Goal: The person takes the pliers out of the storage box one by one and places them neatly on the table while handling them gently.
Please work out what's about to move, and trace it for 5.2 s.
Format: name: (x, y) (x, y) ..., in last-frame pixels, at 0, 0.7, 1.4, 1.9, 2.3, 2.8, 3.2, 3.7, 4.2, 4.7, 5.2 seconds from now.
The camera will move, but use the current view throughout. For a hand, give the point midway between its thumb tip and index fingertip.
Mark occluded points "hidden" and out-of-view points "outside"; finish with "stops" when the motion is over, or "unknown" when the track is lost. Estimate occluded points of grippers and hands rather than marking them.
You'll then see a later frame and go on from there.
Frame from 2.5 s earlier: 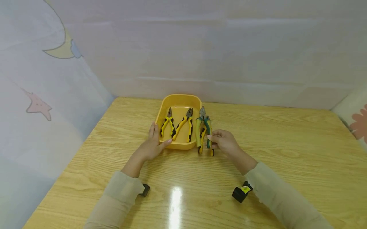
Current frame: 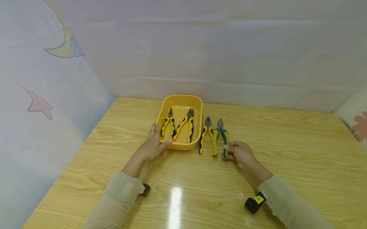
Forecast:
right hand: (230, 147) (232, 147) (233, 147) (232, 147) (232, 148) (231, 149) (233, 149) (235, 146) (231, 145) (219, 143) (211, 140)

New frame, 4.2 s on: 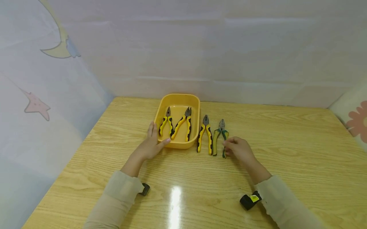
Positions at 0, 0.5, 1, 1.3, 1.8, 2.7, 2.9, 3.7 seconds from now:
right hand: (228, 143) (217, 141) (209, 138) (204, 135) (202, 132) (194, 129) (190, 127) (186, 128)

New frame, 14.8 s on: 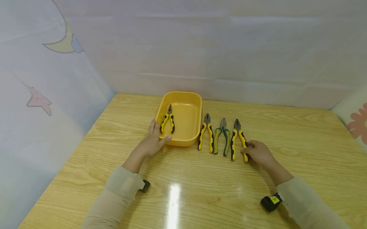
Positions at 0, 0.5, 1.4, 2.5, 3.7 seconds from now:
right hand: (248, 147) (248, 147) (248, 151) (237, 142) (216, 133)

